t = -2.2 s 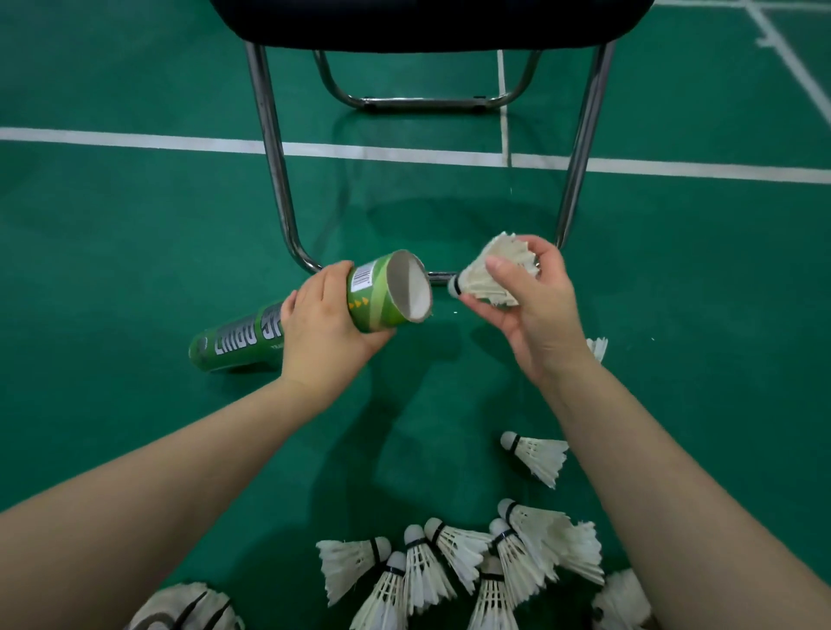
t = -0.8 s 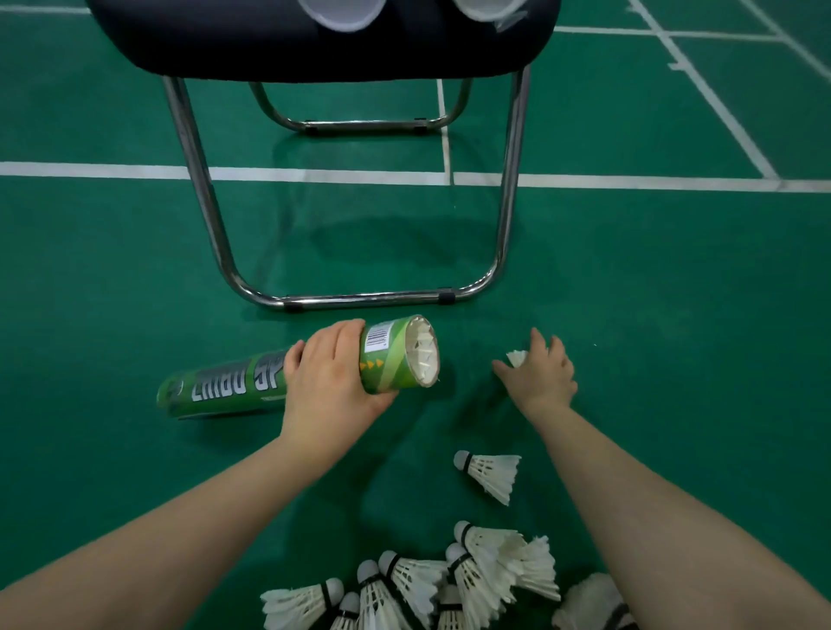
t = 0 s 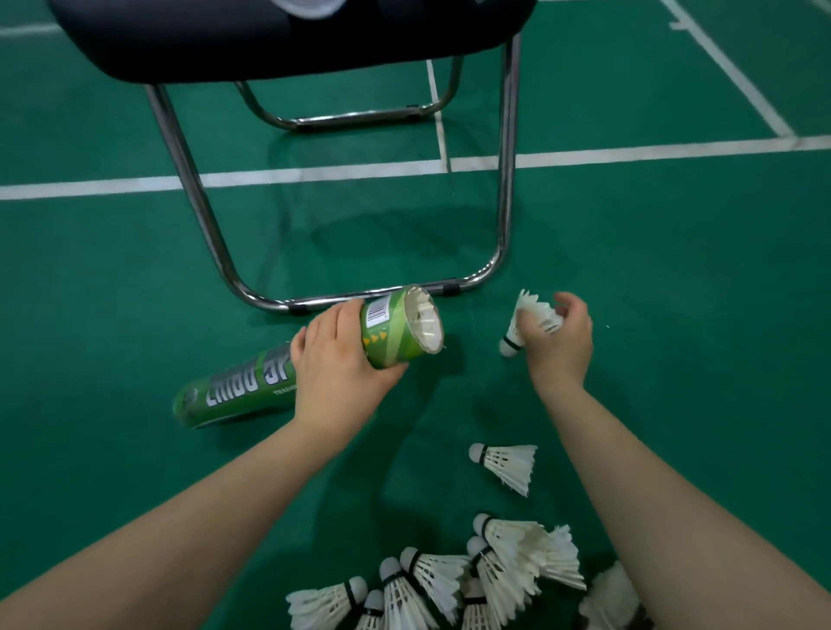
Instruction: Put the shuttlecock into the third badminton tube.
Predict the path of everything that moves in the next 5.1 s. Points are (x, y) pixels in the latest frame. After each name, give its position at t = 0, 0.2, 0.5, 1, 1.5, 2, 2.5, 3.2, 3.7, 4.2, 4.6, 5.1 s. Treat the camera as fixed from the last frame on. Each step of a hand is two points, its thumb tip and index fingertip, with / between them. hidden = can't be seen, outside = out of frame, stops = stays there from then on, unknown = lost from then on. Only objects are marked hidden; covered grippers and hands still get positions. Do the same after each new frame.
green shuttlecock tube: (306, 362) (279, 359) (221, 371) (184, 380) (198, 391) (289, 407) (314, 406) (280, 386) (267, 383) (247, 394) (124, 476) (97, 529)
white feather shuttlecock: (423, 321) (386, 300) hidden hidden hidden hidden hidden hidden hidden hidden hidden hidden
white feather shuttlecock: (530, 322) (455, 281) (145, 345) outside (140, 397) hidden hidden hidden hidden hidden hidden hidden
white feather shuttlecock: (506, 462) (506, 462) (506, 462) (506, 462) (506, 462) (506, 462) (503, 457) (378, 389) (303, 393) (291, 402) (183, 493) (134, 606)
left hand: (402, 362)/(361, 303) (374, 348)/(321, 291) (323, 354)/(252, 293) (279, 349)/(207, 299) (290, 380)/(240, 325) (387, 421)/(354, 358) (412, 421)/(386, 360) (380, 389)/(339, 322) (362, 376)/(312, 307) (341, 405)/(296, 327) (228, 488)/(198, 409) (203, 552)/(179, 475)
right hand: (524, 309)/(555, 294) (493, 257)/(516, 240) (303, 312)/(307, 268) (202, 363)/(229, 334) (216, 379)/(247, 385) (457, 416)/(485, 367) (495, 458)/(509, 402) (403, 367)/(384, 267) (329, 396)/(341, 338) (273, 452)/(293, 373) (255, 500)/(271, 413) outside/(262, 522)

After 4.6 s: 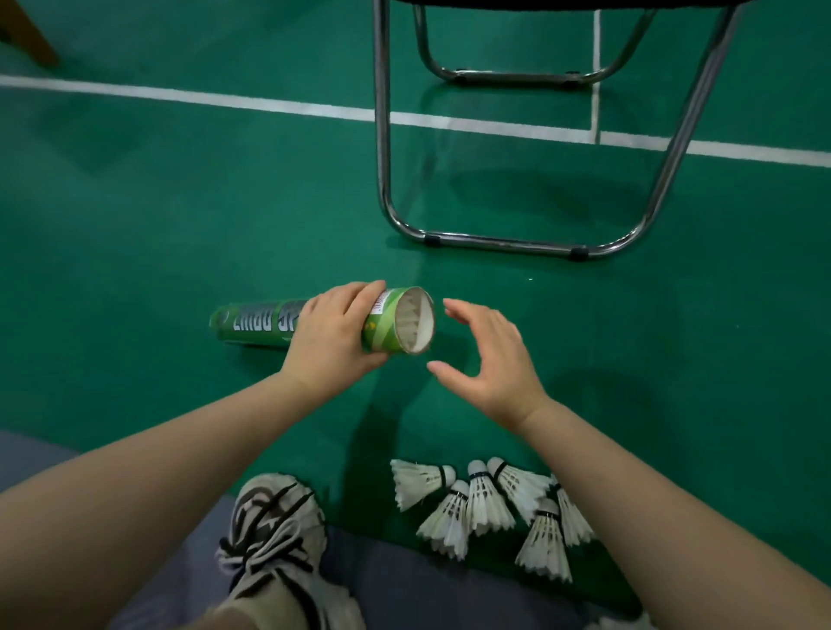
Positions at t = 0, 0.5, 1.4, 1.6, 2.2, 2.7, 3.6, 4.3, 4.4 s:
green shuttlecock tube: (321, 322) (295, 356) (296, 356) (297, 351) (319, 340) (330, 337) (341, 349) (360, 368) (361, 369)
white feather shuttlecock: (413, 321) (387, 376) (390, 380) (392, 367) (420, 312) hidden hidden hidden hidden
white feather shuttlecock: (421, 481) (421, 481) (404, 478) (440, 399) (480, 288) (441, 297) (452, 328) hidden hidden
left hand: (385, 358)/(380, 287) (357, 401)/(359, 333) (358, 406)/(360, 339) (366, 394)/(362, 326) (407, 345)/(380, 281) (423, 341)/(399, 275) (426, 369)/(410, 297) (446, 401)/(439, 334) (446, 404)/(441, 337)
right hand: (429, 359)/(442, 302) (381, 483)/(396, 396) (384, 504)/(376, 434) (406, 399)/(434, 349) (488, 269)/(520, 256) (440, 327)/(439, 310) (473, 352)/(475, 334) (504, 486)/(508, 446) (505, 480)/(508, 446)

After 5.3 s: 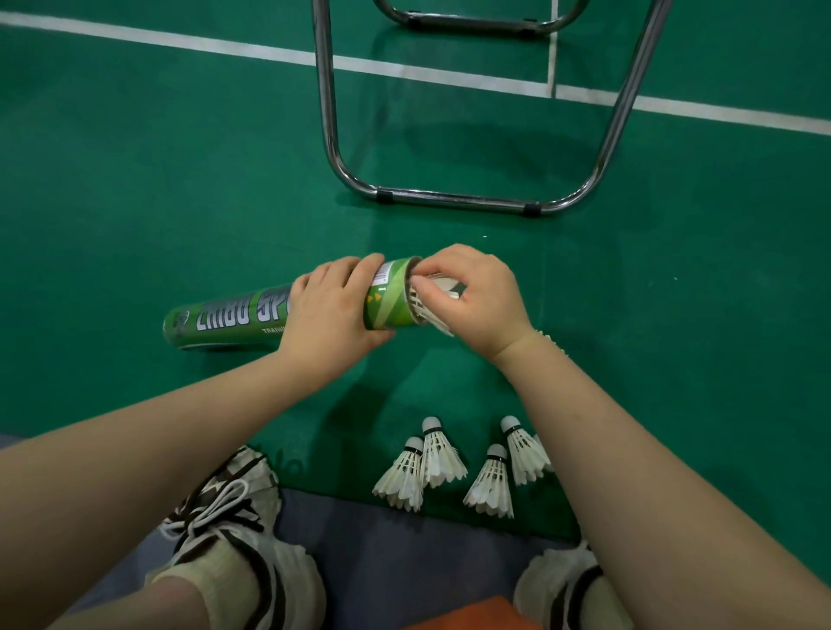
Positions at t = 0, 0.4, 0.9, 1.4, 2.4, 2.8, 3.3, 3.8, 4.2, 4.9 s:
green shuttlecock tube: (296, 309) (299, 297) (308, 306) (317, 302) (374, 318) (368, 298) (360, 295) (352, 309) (337, 310) (342, 336)
white feather shuttlecock: (434, 299) (426, 256) (428, 271) (439, 278) hidden hidden hidden hidden hidden hidden
white feather shuttlecock: (548, 344) (548, 344) (548, 344) (548, 344) (578, 406) (661, 263) (588, 262) (518, 285) (489, 303) hidden
left hand: (392, 332)/(378, 258) (396, 308)/(374, 233) (388, 319)/(381, 255) (413, 323)/(399, 246) (468, 351)/(466, 277) (464, 319)/(453, 241) (462, 311)/(447, 230) (439, 336)/(438, 266) (430, 337)/(425, 268) (431, 386)/(437, 321)
right hand: (418, 275)/(411, 277) (436, 271)/(446, 249) (373, 312)/(382, 312) (509, 288)/(502, 284) (537, 408)/(568, 380) (557, 257)/(573, 218) (504, 272)/(489, 268) (422, 337)/(421, 329) (500, 319)/(491, 331) (409, 472)/(425, 415)

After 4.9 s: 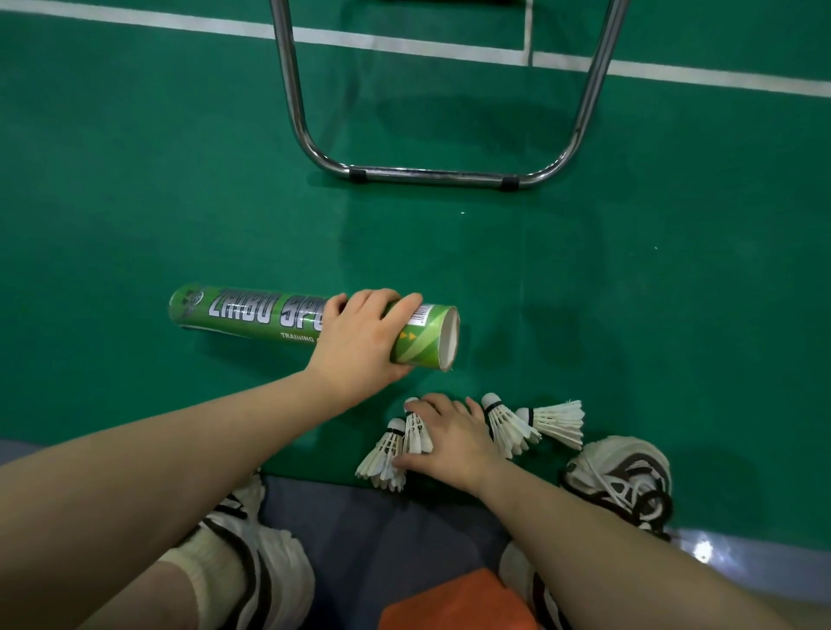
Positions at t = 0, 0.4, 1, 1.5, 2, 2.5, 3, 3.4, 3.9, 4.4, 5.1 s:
green shuttlecock tube: (314, 321) (312, 323) (305, 316) (313, 311) (313, 293) (314, 297) (317, 291) (329, 301) (339, 303) (336, 290) (337, 292)
white feather shuttlecock: (417, 429) (413, 431) (472, 357) (478, 321) (454, 266) (451, 269) (455, 274) hidden hidden hidden hidden
white feather shuttlecock: (508, 425) (508, 425) (508, 425) (508, 425) (508, 425) (508, 425) (508, 425) (508, 425) (498, 391) (554, 223) (489, 269)
left hand: (408, 367)/(411, 301) (407, 370)/(409, 302) (405, 353)/(402, 282) (418, 337)/(414, 271) (421, 310)/(410, 241) (412, 310)/(407, 251) (423, 320)/(413, 245) (439, 338)/(426, 255) (449, 339)/(436, 258) (450, 315)/(432, 234) (449, 318)/(435, 239)
right hand: (391, 454)/(407, 397) (394, 458)/(418, 396) (469, 362)/(481, 349) (474, 312)/(462, 291) (459, 286)/(455, 269) (393, 313)/(405, 305) (474, 307)/(475, 296) (488, 461)/(491, 405) (491, 434)/(494, 387) (574, 220)/(583, 193) (478, 258)/(495, 221)

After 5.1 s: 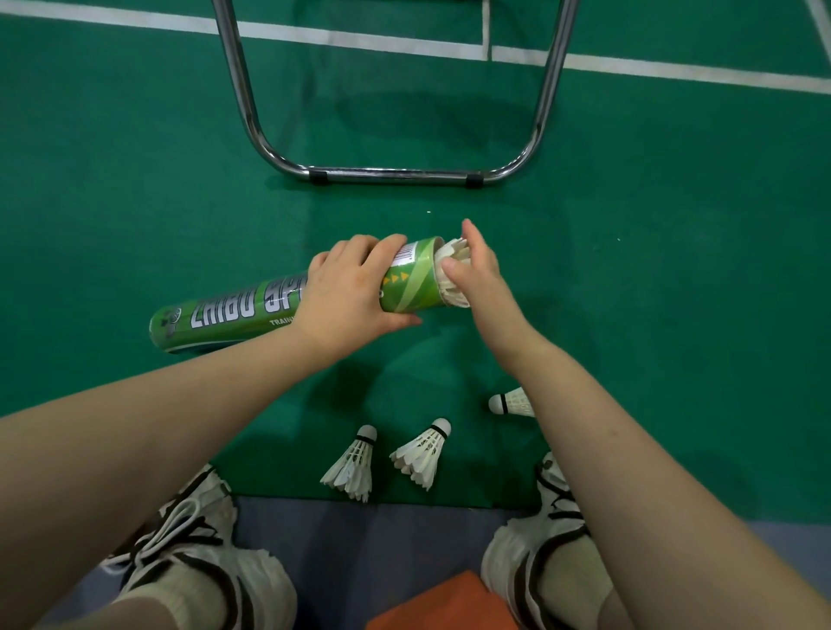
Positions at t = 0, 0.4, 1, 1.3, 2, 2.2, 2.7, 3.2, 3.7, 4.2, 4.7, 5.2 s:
green shuttlecock tube: (299, 301) (302, 297) (297, 310) (304, 308) (323, 310) (321, 296) (310, 292) (312, 293) (296, 288) (291, 314) (297, 315) (288, 289)
white feather shuttlecock: (453, 271) (448, 256) (438, 277) (447, 286) hidden hidden hidden hidden hidden hidden hidden hidden
white feather shuttlecock: (514, 404) (514, 404) (514, 404) (514, 404) (523, 320) (547, 237) (468, 241) (471, 243) (430, 245) hidden hidden hidden
white feather shuttlecock: (423, 453) (423, 453) (423, 453) (423, 453) (423, 453) (423, 453) (423, 453) (423, 453) (423, 453) (423, 453) (391, 471) (445, 337)
left hand: (417, 322)/(399, 242) (421, 302)/(397, 238) (407, 332)/(394, 263) (416, 337)/(402, 257) (433, 342)/(422, 265) (431, 318)/(411, 238) (426, 311)/(405, 230) (427, 312)/(406, 233) (409, 309)/(388, 226) (410, 348)/(400, 264) (412, 351)/(403, 268) (407, 303)/(381, 220)
right hand: (441, 261)/(459, 220) (408, 291)/(409, 291) (372, 311)/(380, 309) (488, 304)/(501, 279) (510, 345)/(528, 300) (518, 266)/(550, 211) (450, 253)/(458, 216) (441, 236)/(408, 279) (436, 274)/(426, 267) (426, 427)/(443, 361) (415, 481)/(383, 427) (437, 349)/(469, 292)

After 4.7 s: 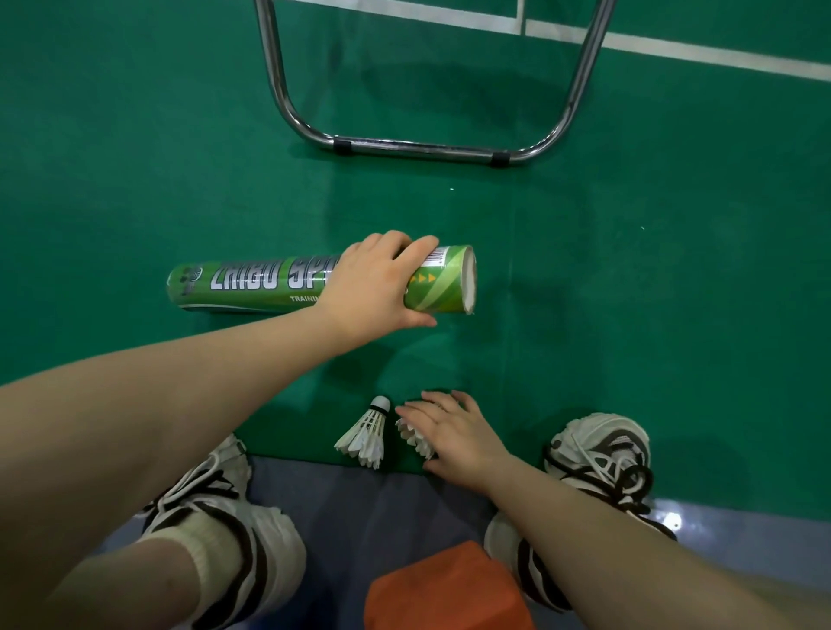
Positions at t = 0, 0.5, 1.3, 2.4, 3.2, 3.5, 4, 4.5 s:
green shuttlecock tube: (322, 282) (316, 254) (310, 248) (280, 271) (242, 286) (235, 283) (248, 265) (267, 260)
white feather shuttlecock: (415, 434) (483, 304) (457, 212) (423, 262) hidden hidden hidden hidden
white feather shuttlecock: (366, 434) (366, 434) (366, 434) (366, 434) (356, 420) (352, 414) (446, 223) (407, 213)
left hand: (433, 324)/(429, 241) (432, 276)/(411, 190) (430, 266)/(405, 182) (384, 311)/(379, 226) (346, 327)/(338, 243) (342, 319)/(328, 235) (362, 283)/(332, 194) (384, 277)/(353, 189)
right hand: (426, 454)/(397, 399) (457, 325)/(493, 270) (506, 196)/(501, 178) (386, 328)/(441, 244) (355, 440)/(303, 429) (346, 438)/(329, 382) (418, 213)/(478, 178) (395, 229)/(426, 181)

